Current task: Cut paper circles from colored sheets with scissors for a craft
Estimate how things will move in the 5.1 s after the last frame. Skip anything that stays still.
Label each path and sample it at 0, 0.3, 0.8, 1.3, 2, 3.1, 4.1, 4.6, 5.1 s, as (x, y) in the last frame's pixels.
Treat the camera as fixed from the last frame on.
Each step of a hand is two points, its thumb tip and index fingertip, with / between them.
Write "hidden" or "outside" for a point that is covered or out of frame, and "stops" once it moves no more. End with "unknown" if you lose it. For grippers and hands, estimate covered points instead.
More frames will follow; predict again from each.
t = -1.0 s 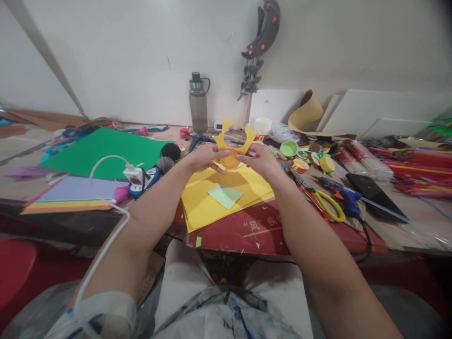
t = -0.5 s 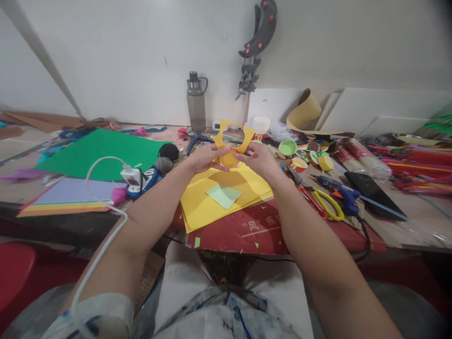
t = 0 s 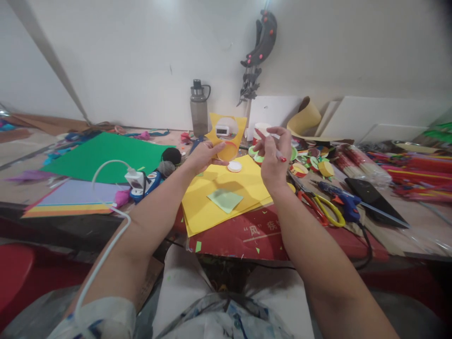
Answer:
yellow paper scrap with circular cutouts: (227, 139) (230, 140) (231, 141) (232, 141) (226, 134) (217, 127) (214, 123) (213, 121) (222, 135)
round orange paper cup base: (227, 152) (229, 152) (230, 152) (230, 152) (228, 147) (225, 140) (224, 136) (221, 135) (229, 146)
red and white pen: (270, 147) (257, 154) (255, 156) (255, 157) (257, 155) (255, 155) (249, 159) (247, 160) (252, 152)
left hand: (229, 142)/(230, 147) (234, 144)/(234, 146) (235, 145)/(235, 145) (235, 145)/(236, 145) (230, 137)/(231, 142) (217, 132)/(222, 131) (212, 127)/(216, 126) (206, 124)/(214, 126) (226, 135)/(227, 139)
right hand: (266, 134)/(258, 134) (246, 143)/(245, 148) (244, 144)/(244, 151) (246, 145)/(246, 151) (251, 145)/(248, 148) (249, 145)/(248, 151) (243, 151)/(240, 153) (239, 153)/(237, 157) (239, 149)/(244, 147)

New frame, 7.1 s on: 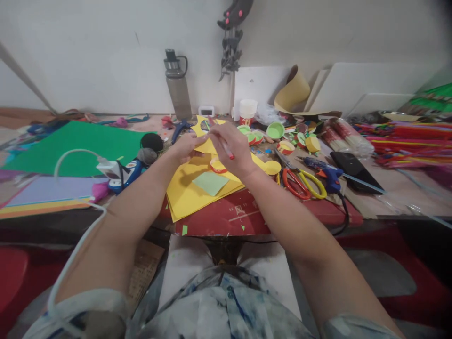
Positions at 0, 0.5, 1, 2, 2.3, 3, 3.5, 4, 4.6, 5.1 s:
yellow paper scrap with circular cutouts: (206, 143) (203, 146) (202, 150) (199, 157) stops
round orange paper cup base: (219, 165) (219, 165) (219, 165) (227, 154) (225, 141) (221, 143) (223, 120) (214, 132) stops
red and white pen: (223, 143) (224, 144) (227, 143) (235, 157) (233, 147) (228, 149) (231, 135) (219, 150) (236, 129) (238, 132)
small light green paper: (210, 184) (210, 184) (210, 184) (212, 186) (209, 190) (209, 195) (209, 137) (208, 125) (210, 122) (209, 120)
right hand: (210, 134)/(205, 136) (208, 140)/(206, 142) (217, 141)/(214, 143) (234, 158)/(230, 159) (231, 145)/(227, 145) (228, 148)/(222, 147) (223, 130)/(222, 130) (217, 141)/(211, 144) (222, 126)/(227, 126) (221, 127)/(228, 126)

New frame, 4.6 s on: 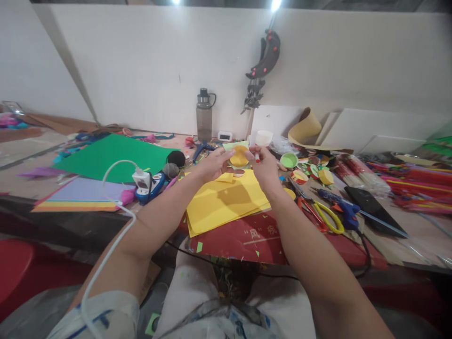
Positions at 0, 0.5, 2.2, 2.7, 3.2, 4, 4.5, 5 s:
red and white pen: (256, 154) (258, 157) (258, 155) (261, 161) (260, 166) (262, 164) (264, 162) (265, 161)
right hand: (244, 151)/(248, 151) (244, 152)/(250, 152) (246, 146)/(249, 150) (251, 150)/(250, 150) (247, 153)/(245, 154) (251, 153)/(248, 154) (254, 151)/(250, 152) (256, 150)/(253, 152)

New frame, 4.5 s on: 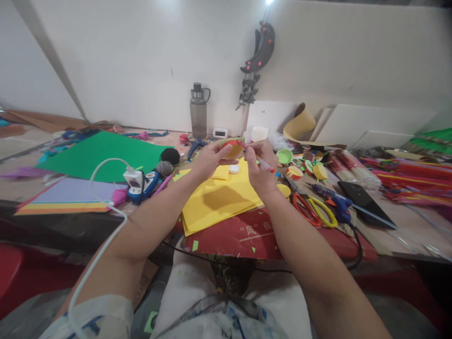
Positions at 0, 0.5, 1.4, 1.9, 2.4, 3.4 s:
small light green paper: (233, 139) (228, 138) (218, 135) (223, 135) (225, 134) (225, 130)
left hand: (234, 145)/(239, 143) (230, 141)/(235, 141) (224, 131)/(229, 136) (225, 133)/(230, 137) (225, 130)/(229, 136) (222, 129)/(226, 134)

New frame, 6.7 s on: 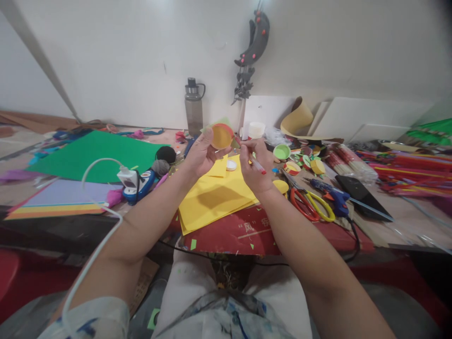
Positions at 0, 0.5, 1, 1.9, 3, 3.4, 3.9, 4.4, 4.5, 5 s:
round orange paper cup base: (221, 137) (220, 136) (218, 134) (220, 134) (227, 142) (225, 153) (224, 164) (225, 167) (225, 166) (226, 161)
red and white pen: hidden hidden (247, 162) (259, 147) (255, 149) (251, 152) (246, 158) (245, 159) (245, 159) (252, 152)
small light green paper: (221, 122) (220, 121) (217, 120) (220, 119) (226, 129) (226, 142) (228, 154) (232, 157) (232, 157) (232, 151)
left hand: (211, 124)/(218, 126) (208, 128)/(217, 127) (206, 122)/(215, 123) (208, 121)/(215, 122) (220, 134)/(224, 132) (220, 151)/(226, 142) (229, 159)/(226, 157) (233, 161)/(231, 163) (233, 161)/(231, 162) (232, 154)/(231, 154)

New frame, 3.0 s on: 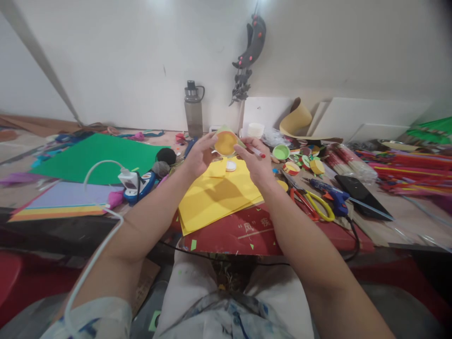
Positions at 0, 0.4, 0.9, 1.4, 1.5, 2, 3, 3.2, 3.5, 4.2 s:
round orange paper cup base: (226, 143) (224, 154) (224, 165) (224, 167) (225, 167) (226, 162) (223, 154) (224, 152) (225, 150) (223, 143)
red and white pen: (254, 150) (250, 153) (246, 159) (244, 160) (244, 160) (251, 153) (245, 161) (249, 160) (251, 158) (256, 156)
small light green paper: (225, 131) (226, 143) (228, 155) (231, 158) (231, 158) (232, 152) (228, 144) (229, 142) (230, 139) (226, 132)
left hand: (219, 136)/(223, 133) (220, 152)/(225, 143) (228, 160)/(225, 158) (233, 162)/(230, 164) (233, 162)/(231, 163) (231, 155)/(231, 155) (232, 147)/(232, 144) (231, 145)/(231, 144) (229, 144)/(229, 142) (224, 133)/(224, 134)
right hand: (232, 143)/(238, 144) (231, 154)/(235, 150) (230, 162)/(231, 157) (230, 164)/(230, 159) (230, 164)/(230, 159) (237, 145)/(235, 144) (230, 151)/(227, 151) (234, 149)/(230, 150) (237, 145)/(233, 147) (246, 141)/(239, 142)

